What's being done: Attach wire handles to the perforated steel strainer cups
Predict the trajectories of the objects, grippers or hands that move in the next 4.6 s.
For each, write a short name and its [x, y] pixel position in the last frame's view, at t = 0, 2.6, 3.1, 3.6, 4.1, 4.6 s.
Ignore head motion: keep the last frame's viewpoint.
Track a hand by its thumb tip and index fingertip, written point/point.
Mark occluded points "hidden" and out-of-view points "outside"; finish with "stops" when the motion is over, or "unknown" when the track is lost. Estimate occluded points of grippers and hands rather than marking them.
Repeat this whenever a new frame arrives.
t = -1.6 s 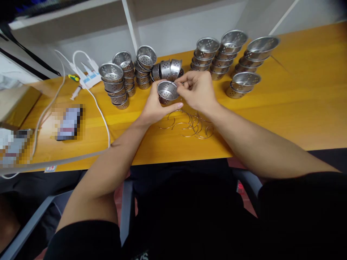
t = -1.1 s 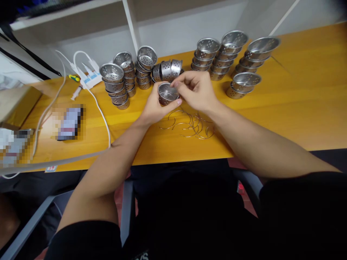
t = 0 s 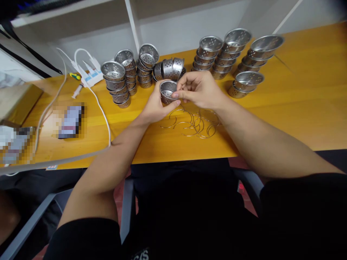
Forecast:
perforated steel strainer cup: [169, 92] [143, 90] stops
perforated steel strainer cup: [248, 80] [248, 80] [247, 80] [211, 84] [168, 89] [162, 87]
left hand: [179, 99]/[172, 81] [161, 92]/[163, 89] [160, 93]/[163, 91] [166, 97]/[167, 90] [174, 102]/[169, 79] [170, 94]/[160, 77]

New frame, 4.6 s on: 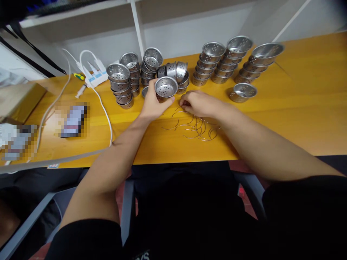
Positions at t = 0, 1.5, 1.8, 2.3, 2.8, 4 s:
perforated steel strainer cup: [166, 89] [169, 92] [169, 93] [169, 92] [169, 92] [171, 94]
curved wire handle: hidden hidden hidden [189, 113] [192, 102] [181, 85]
left hand: [173, 96]/[163, 79] [173, 101]/[168, 84] [174, 103]/[167, 85] [174, 102]/[166, 86] [174, 103]/[166, 85] [180, 105]/[171, 84]
right hand: [184, 107]/[180, 109] [194, 111]/[191, 111] [192, 113]/[191, 112] [191, 114]/[192, 112] [191, 108]/[193, 103] [175, 83]/[177, 85]

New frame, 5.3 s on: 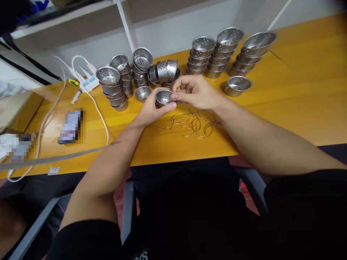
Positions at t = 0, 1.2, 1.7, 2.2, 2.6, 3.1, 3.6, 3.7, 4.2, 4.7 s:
perforated steel strainer cup: [164, 97] [163, 95] [160, 92] [144, 82] [142, 86] [143, 88] [131, 72] [126, 65] [141, 82] [143, 88]
left hand: [174, 107]/[169, 92] [172, 106]/[164, 87] [169, 104]/[161, 84] [154, 86]/[138, 72] [151, 88]/[134, 78] [152, 91]/[136, 81] unknown
right hand: [165, 98]/[175, 95] [170, 103]/[168, 99] [168, 103]/[164, 93] [169, 94]/[171, 89] [168, 96]/[170, 95] stops

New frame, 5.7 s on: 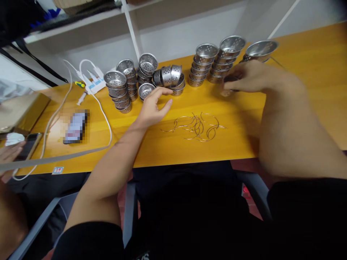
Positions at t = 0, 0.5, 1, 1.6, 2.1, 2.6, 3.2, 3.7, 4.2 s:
perforated steel strainer cup: [191, 99] [173, 102] [171, 101] [171, 101] [171, 101] [170, 101] [171, 103] [178, 110] [178, 109]
curved wire handle: hidden hidden hidden [196, 118] [198, 107] [195, 100] [192, 87] [178, 91] [180, 94]
left hand: [169, 102]/[172, 93] [178, 113]/[175, 91] [175, 111]/[170, 93] [175, 111]/[170, 92] [175, 111]/[170, 92] [175, 110]/[170, 91] [177, 114]/[174, 94] [184, 124]/[182, 103] [185, 123]/[181, 99]

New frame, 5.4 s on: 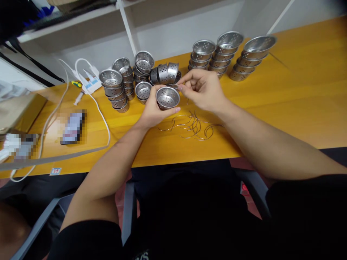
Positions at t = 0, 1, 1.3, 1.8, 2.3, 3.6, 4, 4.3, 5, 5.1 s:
perforated steel strainer cup: [168, 98] [169, 99] [170, 101] [168, 99] [167, 98] [158, 87] [144, 83] [143, 85] stops
curved wire handle: [175, 86] [177, 90] [174, 94] [174, 96] [173, 97] hidden hidden hidden hidden hidden
left hand: [178, 108]/[167, 83] [181, 112]/[170, 84] [181, 113]/[170, 90] [173, 109]/[170, 87] [173, 108]/[169, 88] [167, 95]/[153, 77] [154, 86]/[139, 72] [151, 87]/[136, 75] [174, 100]/[170, 81] [175, 102]/[174, 87]
right hand: [169, 90]/[180, 85] [167, 93]/[178, 93] [164, 96]/[173, 93] [171, 107]/[176, 99] [169, 109]/[176, 100] [173, 96]/[174, 85] [176, 88]/[180, 82] [175, 90]/[179, 85] [195, 64]/[200, 54] [195, 63]/[200, 53]

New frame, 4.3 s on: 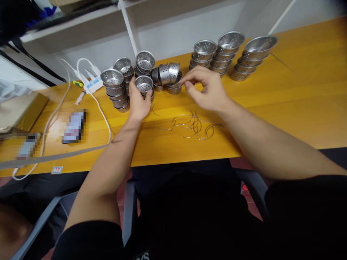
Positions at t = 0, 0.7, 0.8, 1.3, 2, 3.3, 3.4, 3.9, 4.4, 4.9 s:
perforated steel strainer cup: [204, 50] [204, 50] [204, 50] [205, 50] [206, 41] [171, 96] [171, 95] [166, 95] [164, 97] [167, 93]
curved wire handle: hidden hidden hidden hidden hidden [191, 119] [189, 115] [196, 96] [194, 93] [190, 89]
left hand: [152, 86]/[137, 75] [175, 100]/[171, 81] [176, 102]/[175, 86] [169, 101]/[173, 90] [171, 101]/[170, 84] [174, 108]/[168, 87] [173, 108]/[167, 84] [169, 105]/[164, 83] [177, 107]/[169, 84] [174, 106]/[167, 82]
right hand: [175, 90]/[180, 85] [195, 64]/[200, 54] [196, 63]/[201, 53] [188, 71]/[190, 65] [201, 52]/[200, 54] [192, 119]/[196, 119] [191, 116]/[195, 115] [184, 93]/[188, 90] [177, 87]/[180, 87] [176, 86]/[180, 83]

